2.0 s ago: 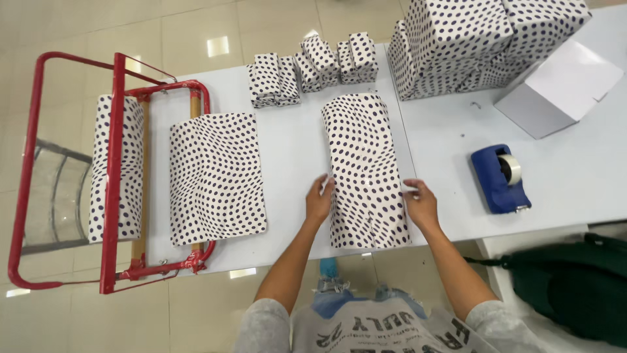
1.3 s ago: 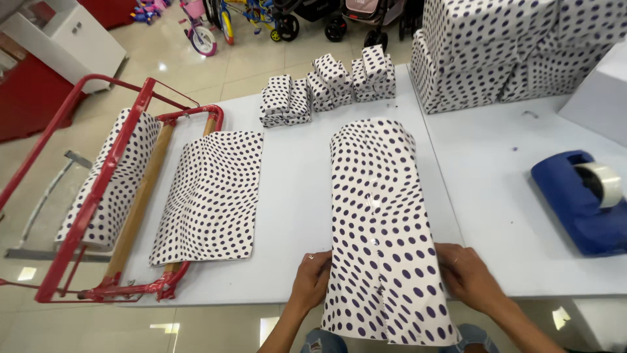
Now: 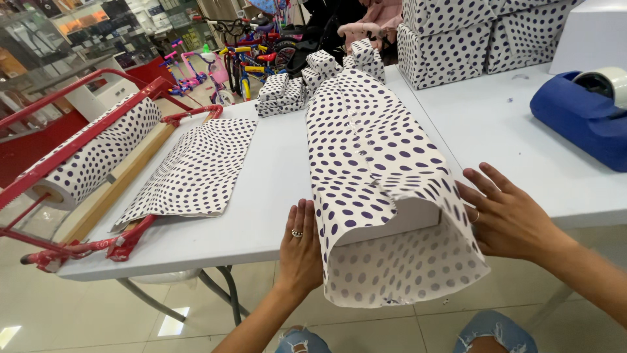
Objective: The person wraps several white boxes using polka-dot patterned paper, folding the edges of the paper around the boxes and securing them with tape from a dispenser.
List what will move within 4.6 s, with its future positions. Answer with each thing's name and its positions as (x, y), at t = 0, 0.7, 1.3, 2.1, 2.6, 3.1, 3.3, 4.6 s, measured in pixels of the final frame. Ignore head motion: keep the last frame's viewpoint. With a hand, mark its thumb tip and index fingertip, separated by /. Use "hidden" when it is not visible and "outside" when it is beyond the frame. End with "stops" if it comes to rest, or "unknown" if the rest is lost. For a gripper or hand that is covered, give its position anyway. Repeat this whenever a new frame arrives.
box wrapped in polka-dot paper: (377, 172) (372, 170) (378, 173) (373, 160) stops
left hand: (342, 244)/(313, 210) (353, 250)/(321, 227) (304, 241)/(311, 223) (355, 244)/(372, 231) (366, 229)/(359, 225) (356, 224)/(346, 230) (356, 217)/(339, 231) (361, 221)/(353, 225)
right hand: (458, 241)/(445, 193) (428, 324)/(447, 220) (479, 234)/(491, 211) (421, 245)/(410, 237) (412, 227)/(422, 222) (410, 230)/(419, 226) (413, 223)/(425, 223) (398, 215)/(413, 215)

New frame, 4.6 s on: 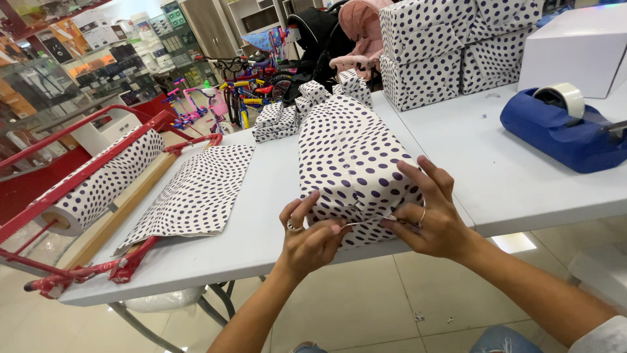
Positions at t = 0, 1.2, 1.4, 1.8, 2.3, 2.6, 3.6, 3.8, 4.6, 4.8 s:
box wrapped in polka-dot paper: (355, 169) (361, 163) (359, 152) (349, 149) (347, 153) (344, 147) (345, 145) (347, 147) stops
blue tape dispenser: (562, 128) (562, 128) (562, 128) (544, 130) (541, 139) (539, 156) (542, 175) (543, 189) (567, 227) (567, 227)
left hand: (349, 226)/(340, 228) (336, 210)/(375, 205) (347, 208)/(378, 201) (349, 210)/(371, 207) (341, 219)/(368, 206) (347, 205)/(363, 201) (344, 210)/(367, 204) (345, 211)/(368, 207) (347, 213)/(370, 211) (349, 208)/(374, 209)
right hand: (382, 218)/(397, 218) (440, 188)/(446, 165) (604, 83)/(615, 91) (577, 125)/(585, 147) (575, 136)/(599, 130) (583, 143)/(595, 147) (580, 162)/(587, 169) (581, 175)/(579, 189) (404, 270)/(404, 271) (367, 236)/(371, 238)

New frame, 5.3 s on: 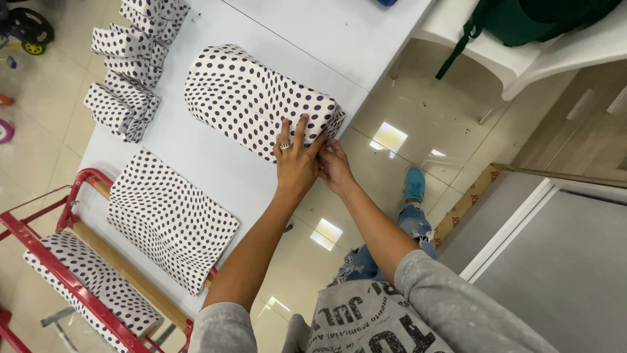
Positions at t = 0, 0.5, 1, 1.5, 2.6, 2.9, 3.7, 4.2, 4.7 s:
box wrapped in polka-dot paper: (265, 103) (266, 102) (265, 103) (265, 112) (275, 106) (253, 102) (254, 109) (242, 104) (237, 103)
left hand: (318, 148)/(325, 135) (313, 152)/(321, 122) (309, 150)/(320, 121) (277, 153)/(236, 148) (239, 173)/(251, 148) (272, 165)/(226, 140) (280, 151)/(243, 116) (263, 131)/(258, 120) (258, 115)/(257, 115)
right hand: (317, 143)/(325, 145) (314, 146)/(318, 154) (320, 140)/(334, 137) (328, 82)/(334, 75) (327, 106)/(291, 64) (318, 105)/(272, 59) (294, 120)/(259, 104) (278, 119)/(278, 116) (258, 109)/(259, 103)

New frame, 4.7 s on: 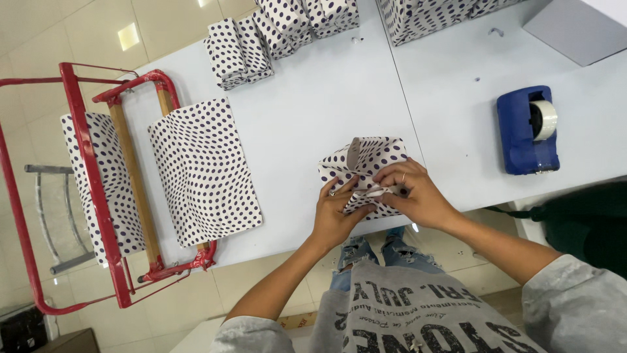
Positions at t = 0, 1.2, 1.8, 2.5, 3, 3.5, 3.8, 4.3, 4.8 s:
box wrapped in polka-dot paper: (364, 177) (366, 189) (363, 186) (368, 183) (367, 183) (368, 184) (370, 185) stops
left hand: (376, 206)/(373, 201) (376, 206)/(368, 205) (374, 202)/(369, 195) (356, 190)/(327, 164) (365, 199)/(372, 196) (351, 215)/(350, 215) (351, 180)/(356, 150) (364, 167)/(369, 149) (366, 185)/(383, 180)
right hand: (377, 197)/(380, 191) (366, 172)/(348, 173) (377, 194)/(379, 142) (384, 228)/(363, 217) (385, 222)/(366, 215) (385, 223)/(363, 216) (387, 223)/(363, 217) (388, 224)/(363, 218) (390, 222)/(369, 213)

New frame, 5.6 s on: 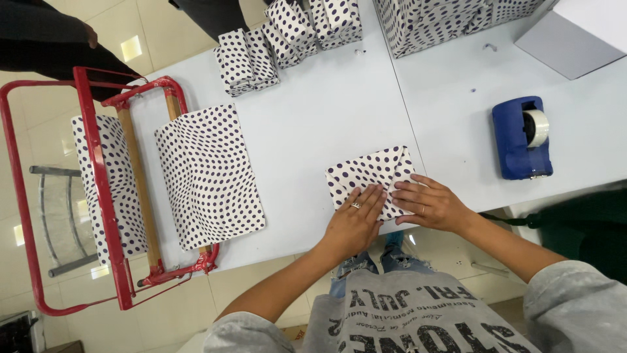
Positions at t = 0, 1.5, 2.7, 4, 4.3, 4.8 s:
left hand: (384, 221)/(387, 194) (363, 192)/(368, 201) (375, 197)/(376, 191) (401, 231)/(390, 190) (385, 207)/(391, 192) (378, 212)/(383, 206)
right hand: (394, 220)/(391, 204) (384, 177)/(380, 176) (389, 190)/(387, 187) (380, 180)/(395, 133) (377, 165)/(357, 171) (383, 200)/(363, 196)

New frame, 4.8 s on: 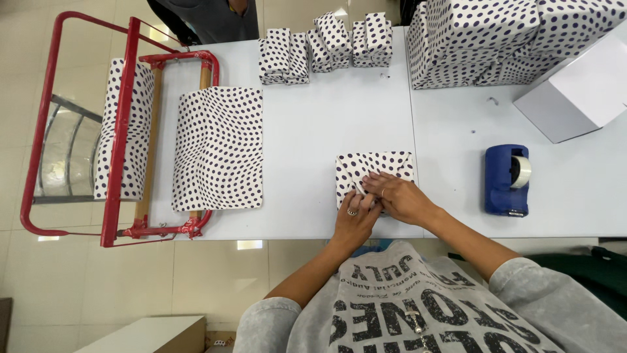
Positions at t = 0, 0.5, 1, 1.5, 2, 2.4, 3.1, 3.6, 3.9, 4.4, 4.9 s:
blue tape dispenser: (506, 180) (506, 180) (506, 180) (512, 175) (520, 176) (518, 177) (512, 177) stops
left hand: (372, 207)/(378, 203) (382, 209)/(380, 203) (378, 206)/(381, 202) (377, 207)/(380, 203) (380, 208)/(382, 203) (385, 207)/(385, 203) (391, 207)/(391, 202) (380, 207)/(371, 199) (375, 208)/(364, 194) (367, 215)/(362, 195) (339, 183)/(344, 171)
right hand: (380, 195)/(363, 188) (398, 215)/(392, 205) (518, 192)/(527, 191) (522, 197)/(517, 203) (512, 210)/(519, 210) (507, 212)/(521, 216) (477, 213)/(470, 213) (387, 192)/(378, 170) (371, 198)/(364, 185) (384, 201)/(385, 190) (427, 171)/(419, 173)

